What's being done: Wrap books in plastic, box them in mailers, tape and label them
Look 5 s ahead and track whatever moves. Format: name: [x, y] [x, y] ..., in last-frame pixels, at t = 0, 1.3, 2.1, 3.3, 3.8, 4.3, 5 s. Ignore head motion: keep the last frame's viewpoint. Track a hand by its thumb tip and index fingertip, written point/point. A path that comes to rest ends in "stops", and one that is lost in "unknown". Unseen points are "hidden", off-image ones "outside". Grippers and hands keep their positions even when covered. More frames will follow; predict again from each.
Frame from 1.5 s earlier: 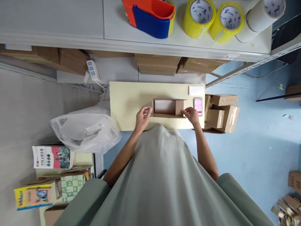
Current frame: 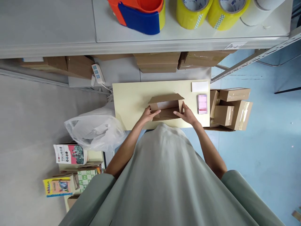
small brown cardboard box: [166, 107] [167, 108] [167, 105] [167, 113] stops
left hand: [160, 109]/[156, 107] [155, 109]/[153, 109] [158, 117]/[152, 93] [157, 116]/[161, 112] [155, 116]/[161, 111] [156, 118]/[161, 113] [153, 118]/[160, 113]
right hand: [174, 112]/[178, 102] [175, 108]/[177, 109] [176, 116]/[180, 93] [175, 115]/[172, 110] [174, 115]/[170, 112] stops

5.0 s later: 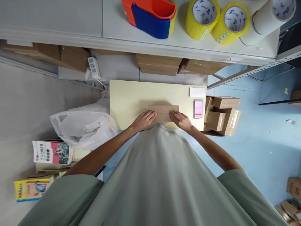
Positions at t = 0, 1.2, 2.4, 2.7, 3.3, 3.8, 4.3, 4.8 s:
small brown cardboard box: [163, 114] [167, 109] [167, 109] [169, 109] [173, 110] [177, 109] stops
orange and blue tape dispenser: [150, 17] [150, 15] [141, 109] [142, 113] [149, 117] [153, 115] [157, 118] [160, 118]
left hand: [151, 119]/[158, 115] [122, 46]/[134, 45] [91, 110]/[94, 107] [101, 110]/[111, 111] [135, 112]/[140, 113] [147, 110]/[149, 114] [150, 111]/[152, 113] [152, 118]/[151, 110]
right hand: [173, 118]/[168, 116] [142, 20]/[157, 5] [130, 120]/[139, 110] [131, 122]/[142, 110] [139, 120]/[155, 124] [145, 116]/[156, 120] [147, 119]/[162, 120] [151, 119]/[165, 122]

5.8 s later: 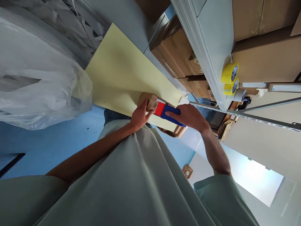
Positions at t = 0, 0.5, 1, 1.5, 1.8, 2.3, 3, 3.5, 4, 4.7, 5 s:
small brown cardboard box: [151, 104] [149, 104] [153, 104] [155, 103] [156, 105] [158, 107] [160, 110] stops
orange and blue tape dispenser: [168, 113] [163, 114] [163, 115] [164, 112] [169, 113] [170, 115] [165, 114] [185, 123] [178, 120] [171, 116] [176, 114]
left hand: [152, 110]/[148, 99] [149, 111]/[147, 100] [151, 109]/[159, 95] [151, 106]/[156, 105] [152, 106]/[156, 103] [152, 109]/[155, 103] [161, 102]/[156, 90] [160, 101]/[155, 89] [160, 101]/[154, 88] [162, 102]/[153, 89] [163, 103]/[154, 89]
right hand: [165, 112]/[175, 117] [157, 112]/[171, 118] [159, 115]/[170, 117] [161, 111]/[173, 117] [166, 110]/[177, 118] [167, 113]/[174, 118] [165, 114]/[166, 114] [183, 122]/[185, 125] [177, 120]/[178, 120] [169, 116]/[169, 118] [178, 114]/[172, 117]

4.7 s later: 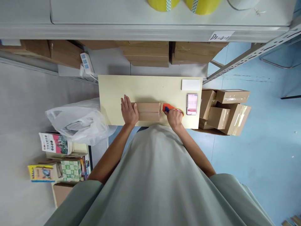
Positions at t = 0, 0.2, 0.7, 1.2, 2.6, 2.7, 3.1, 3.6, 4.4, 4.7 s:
small brown cardboard box: [147, 112] [146, 111] [145, 112] [141, 104] [145, 103] [144, 102] [144, 99] [143, 99] stops
orange and blue tape dispenser: [172, 110] [168, 106] [167, 105] [166, 107] [171, 118] [171, 115] [173, 111] [173, 110] [172, 108] [170, 112]
left hand: [136, 103]/[128, 95] [138, 104]/[128, 95] [134, 105]/[120, 97] [132, 110]/[127, 105] [156, 107]/[154, 97] [155, 105]/[153, 95] [153, 100]/[150, 90] [155, 103]/[153, 93] [159, 88]/[152, 80] [161, 94]/[156, 86]
right hand: [167, 112]/[171, 113] [167, 106]/[168, 112] [164, 104]/[169, 111] [164, 109]/[166, 112] [166, 124]/[172, 119] [167, 120]/[173, 115] [169, 115]/[174, 113] [169, 114]/[174, 111] [168, 112]/[173, 109] [170, 116]/[171, 113]

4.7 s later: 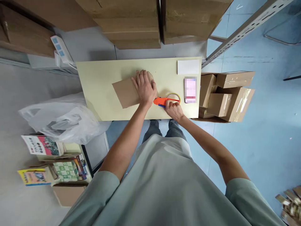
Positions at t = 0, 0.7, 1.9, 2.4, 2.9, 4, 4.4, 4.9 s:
small brown cardboard box: [134, 90] [138, 97] [125, 95] [123, 93] [124, 93] [126, 96] [127, 95] [124, 94]
orange and blue tape dispenser: [166, 101] [160, 109] [144, 111] [154, 97] [162, 87] [150, 111] [164, 90] [154, 102]
left hand: [154, 80]/[147, 70] [153, 98]/[154, 89] [137, 88]/[132, 79] [138, 91]/[136, 82] [139, 92]/[137, 82] [144, 100]/[147, 96] [145, 100]/[147, 96] [133, 83]/[125, 74]
right hand: [167, 106]/[168, 103] [166, 109]/[163, 109] [147, 112]/[144, 111] [154, 99]/[155, 97] [159, 92]/[162, 84] [155, 111]/[153, 111] [162, 94]/[165, 89] [156, 103]/[154, 101]

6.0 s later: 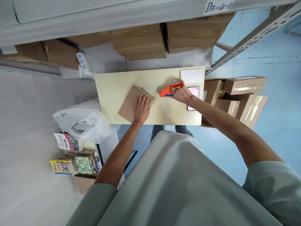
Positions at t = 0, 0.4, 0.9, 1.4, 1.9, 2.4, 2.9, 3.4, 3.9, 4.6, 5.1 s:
small brown cardboard box: [136, 105] [134, 105] [127, 108] [91, 126] [91, 126] [133, 108] [132, 105] [137, 104] [138, 102] [115, 104] [119, 104]
orange and blue tape dispenser: [171, 89] [161, 89] [155, 96] outside outside outside stops
left hand: [151, 106]/[149, 97] [150, 106]/[150, 97] [147, 107]/[148, 97] outside outside [130, 92]/[131, 86] [118, 90]/[126, 92] [128, 106]/[128, 102] [137, 104]/[130, 101] [107, 105]/[102, 96] [110, 105]/[109, 100]
right hand: [168, 96]/[172, 89] [158, 93]/[162, 89] [150, 99]/[160, 96] [32, 29]/[50, 3] outside [152, 98]/[156, 100] [148, 110]/[150, 103] [151, 104]/[152, 102] [143, 101]/[153, 100] [131, 105]/[141, 99] [129, 104]/[140, 112]

